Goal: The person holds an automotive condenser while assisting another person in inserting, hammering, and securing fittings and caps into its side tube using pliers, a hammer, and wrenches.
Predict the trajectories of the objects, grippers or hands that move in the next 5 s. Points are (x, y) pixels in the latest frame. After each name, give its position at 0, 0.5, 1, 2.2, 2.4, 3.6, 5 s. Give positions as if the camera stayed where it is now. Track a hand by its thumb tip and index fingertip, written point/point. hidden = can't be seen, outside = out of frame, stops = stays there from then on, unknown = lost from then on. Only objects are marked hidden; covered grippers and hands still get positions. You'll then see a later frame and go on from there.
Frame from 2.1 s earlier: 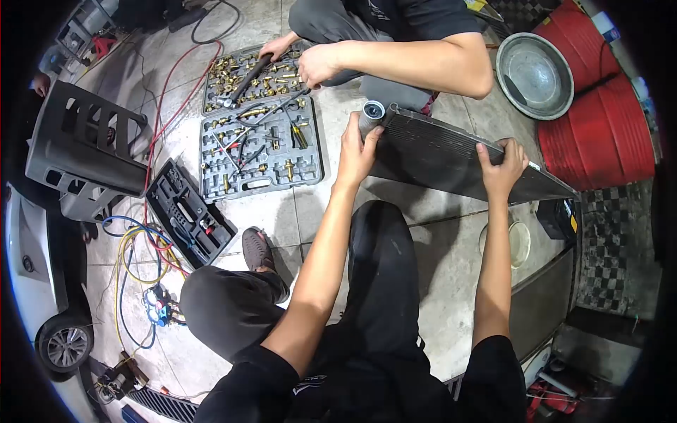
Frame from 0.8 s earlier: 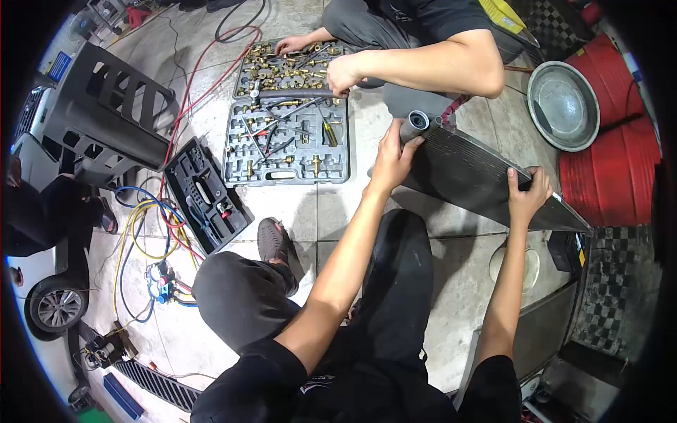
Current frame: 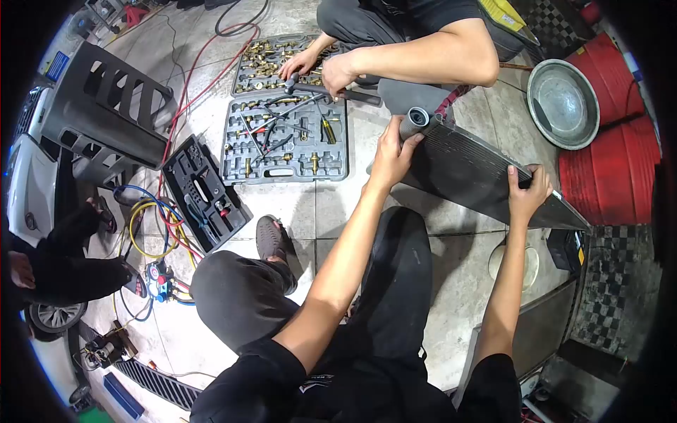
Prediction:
automotive condenser with side tube: (472, 173) (472, 172) (472, 171) (466, 164) (466, 161) (469, 163) (461, 162)
left hand: (420, 135)/(408, 122) (418, 136)/(407, 120) (416, 135)/(405, 118) (418, 135)/(406, 117) (418, 135)/(406, 118) (420, 134)/(409, 118) (361, 134)/(364, 140)
right hand: (509, 165)/(527, 172) (508, 163)/(527, 170) (507, 162)/(528, 170) (524, 155)/(529, 167) stops

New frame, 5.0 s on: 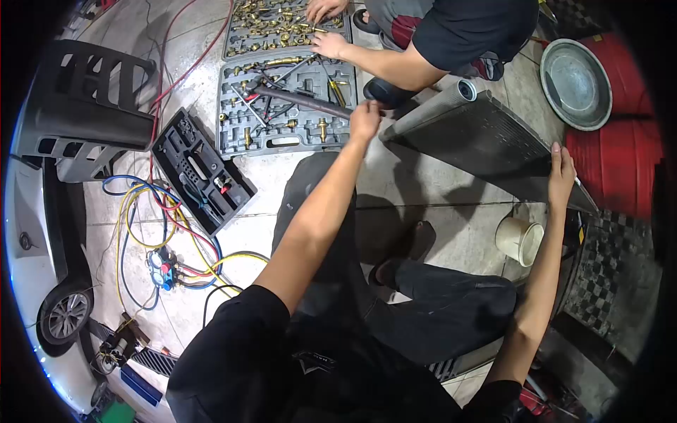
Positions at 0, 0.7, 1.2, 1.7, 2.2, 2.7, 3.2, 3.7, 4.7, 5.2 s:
small brass fitting: hidden hidden hidden hidden hidden hidden hidden hidden (230, 66) (268, 63)
left hand: (377, 101)/(380, 107) (324, 129)/(318, 126) (350, 129)/(347, 127) (379, 142)/(376, 137) (383, 136)/(371, 132) (379, 132)/(370, 130) (357, 115)/(349, 117) (249, 75)/(249, 80) (239, 63)/(228, 62) (261, 68)/(268, 49)
right hand: (557, 144)/(558, 158) (554, 143)/(555, 160) (557, 145)/(557, 155) (558, 143)/(562, 141) (558, 142)/(564, 141) (559, 142)/(564, 141) (558, 142)/(563, 141) (566, 156)/(567, 149) (574, 155)/(573, 150) (561, 133)/(561, 134)

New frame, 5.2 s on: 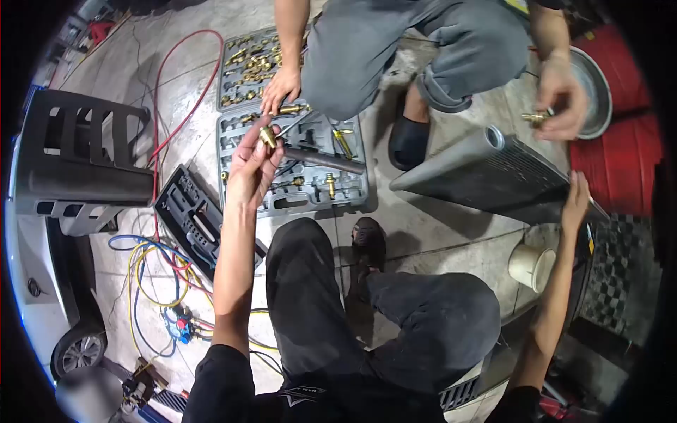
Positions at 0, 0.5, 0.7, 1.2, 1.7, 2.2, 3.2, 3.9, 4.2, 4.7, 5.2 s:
automotive condenser with side tube: (502, 182) (513, 187) (511, 188) (512, 192) (510, 194) (507, 183) (523, 203) (527, 204) (522, 203) (517, 200) (507, 190)
small brass fitting: (268, 136) (373, 197) (386, 196) (377, 189) (308, 156) (228, 141) hidden hidden hidden hidden hidden
left hand: (261, 145)/(265, 117) (365, 196)/(377, 179) (379, 194)/(390, 184) (370, 185)/(380, 177) (300, 155)/(307, 149) (240, 134)/(240, 138) (465, 172)/(458, 143) (466, 173)/(456, 155) (465, 174)/(453, 155) (467, 175)/(453, 153) outside
right hand: (574, 174)/(574, 173) (570, 166)/(568, 175) (569, 169)/(568, 178) (570, 174)/(568, 182) (574, 175)/(573, 180) (573, 171)/(571, 177) (570, 179)/(569, 188) (569, 180)/(568, 187) (571, 181)/(569, 187) (574, 179)/(571, 186) (572, 175)/(570, 182)

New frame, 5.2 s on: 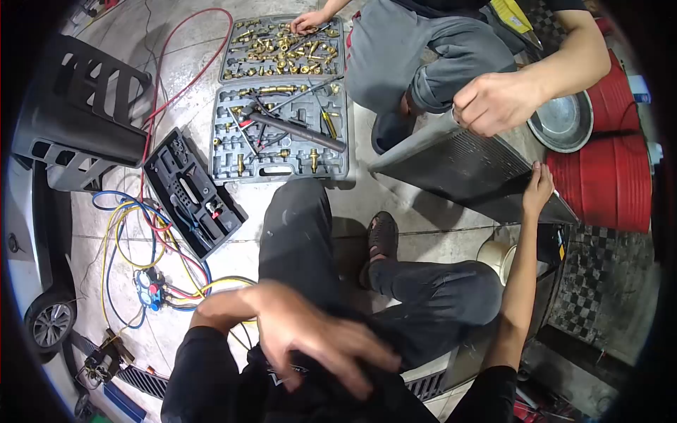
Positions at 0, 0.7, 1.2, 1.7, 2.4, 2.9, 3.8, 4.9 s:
automotive condenser with side tube: (476, 172) (470, 176) (470, 172) (470, 172) (470, 175) (472, 177) (495, 182) (512, 199)
left hand: (319, 381)/(370, 378) (244, 379)/(265, 381) (253, 391)/(261, 386) (274, 421)/(258, 413) (253, 418)/(247, 414) (266, 398)/(286, 385) (452, 142)/(442, 121) (452, 146)/(445, 128)
right hand: (537, 162)/(535, 170) (541, 162)/(540, 158) (542, 160)/(542, 155) (541, 162)/(541, 156) (540, 169)/(539, 165) (537, 171)/(534, 177) (534, 164)/(538, 166) (459, 134)/(470, 119)

